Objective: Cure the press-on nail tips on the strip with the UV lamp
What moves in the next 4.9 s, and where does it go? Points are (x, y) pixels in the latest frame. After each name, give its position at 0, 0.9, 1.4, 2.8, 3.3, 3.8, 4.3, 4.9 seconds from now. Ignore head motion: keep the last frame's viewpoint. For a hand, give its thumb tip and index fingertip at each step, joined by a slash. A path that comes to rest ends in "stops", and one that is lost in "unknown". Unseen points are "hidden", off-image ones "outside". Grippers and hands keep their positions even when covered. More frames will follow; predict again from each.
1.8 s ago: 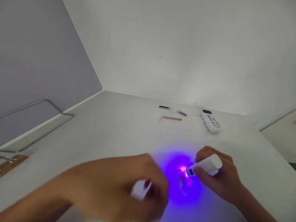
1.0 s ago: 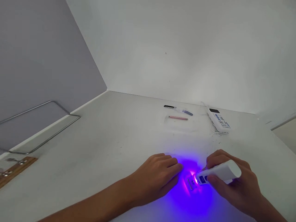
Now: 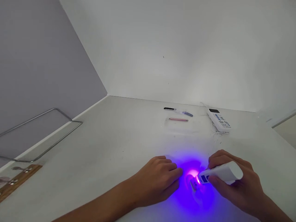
white handheld UV lamp: (220, 174) (221, 173) (220, 174) (225, 172) (225, 161) (226, 172) (223, 170) (224, 170)
wooden strip with press-on nail tips: (201, 183) (201, 183) (201, 183) (202, 178) (197, 168) (193, 157) (189, 157) (190, 157)
left hand: (177, 173)/(171, 184) (178, 173)/(172, 183) (181, 173)/(173, 184) (194, 184)/(196, 181) (185, 173)/(190, 173) (182, 168)/(183, 169) stops
right hand: (209, 171)/(210, 173) (211, 169)/(210, 174) (210, 170)/(209, 175) (214, 168)/(219, 176) (220, 159)/(217, 159) (214, 174)/(217, 163) (214, 171)/(216, 163) (216, 173)/(218, 163)

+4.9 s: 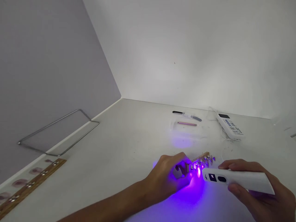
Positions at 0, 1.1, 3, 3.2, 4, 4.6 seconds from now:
white handheld UV lamp: (237, 179) (232, 181) hidden hidden (236, 196) (234, 194)

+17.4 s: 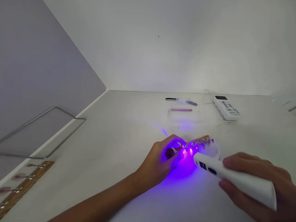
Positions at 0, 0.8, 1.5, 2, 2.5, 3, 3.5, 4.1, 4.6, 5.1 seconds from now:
white handheld UV lamp: (234, 178) (229, 138) (227, 141) (221, 147) (223, 144) (242, 137) (238, 144) (236, 159) (238, 151) (239, 154)
wooden strip with press-on nail tips: (197, 144) (194, 145) (200, 149) (200, 153) (200, 152) (200, 151) (201, 153) (200, 153) (201, 157) (203, 166)
left hand: (184, 151)/(185, 150) (184, 146)/(182, 148) (186, 147)/(181, 160) (186, 150)/(186, 153) (186, 149)/(187, 151) (186, 150)/(186, 151) (187, 156)/(186, 152) (188, 155)/(187, 151) (184, 161)/(183, 164) (185, 171)/(184, 169)
right hand: (221, 170)/(222, 162) (222, 141)/(226, 137) (221, 142)/(222, 138) (217, 147)/(218, 145) (220, 140)/(218, 141) (231, 135)/(237, 136) (224, 145)/(231, 143) (221, 158)/(227, 157) (225, 150)/(230, 152) (226, 153)/(229, 155)

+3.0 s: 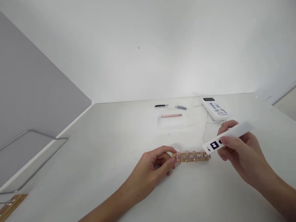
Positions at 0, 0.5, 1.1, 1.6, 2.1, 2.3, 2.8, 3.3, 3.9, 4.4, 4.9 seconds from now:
white handheld UV lamp: (227, 138) (223, 146) (221, 162) (224, 153) (226, 157) (226, 157) (227, 157) (227, 157) (216, 153) (221, 147) (232, 149)
wooden strip with press-on nail tips: (191, 157) (193, 159) (192, 159) (193, 163) (196, 173) (197, 173) (197, 173) (197, 173) (197, 173) (197, 173) (193, 172)
left hand: (176, 159)/(178, 159) (178, 164)/(178, 160) (179, 164)/(178, 159) (175, 170)/(175, 174) (177, 181)/(176, 179) (182, 180)/(185, 170) (182, 178)/(185, 176) (181, 176)/(184, 174) (171, 154)/(170, 166) (182, 184)/(183, 175) (174, 178)/(173, 177)
right hand: (217, 137)/(223, 137) (211, 148)/(217, 145) (208, 163)/(212, 163) (213, 154)/(216, 156) (214, 157)/(216, 159) (213, 157)/(217, 160) (213, 155)/(217, 161) (211, 155)/(217, 161) (205, 163)/(207, 155) (210, 151)/(213, 153) (222, 147)/(225, 156)

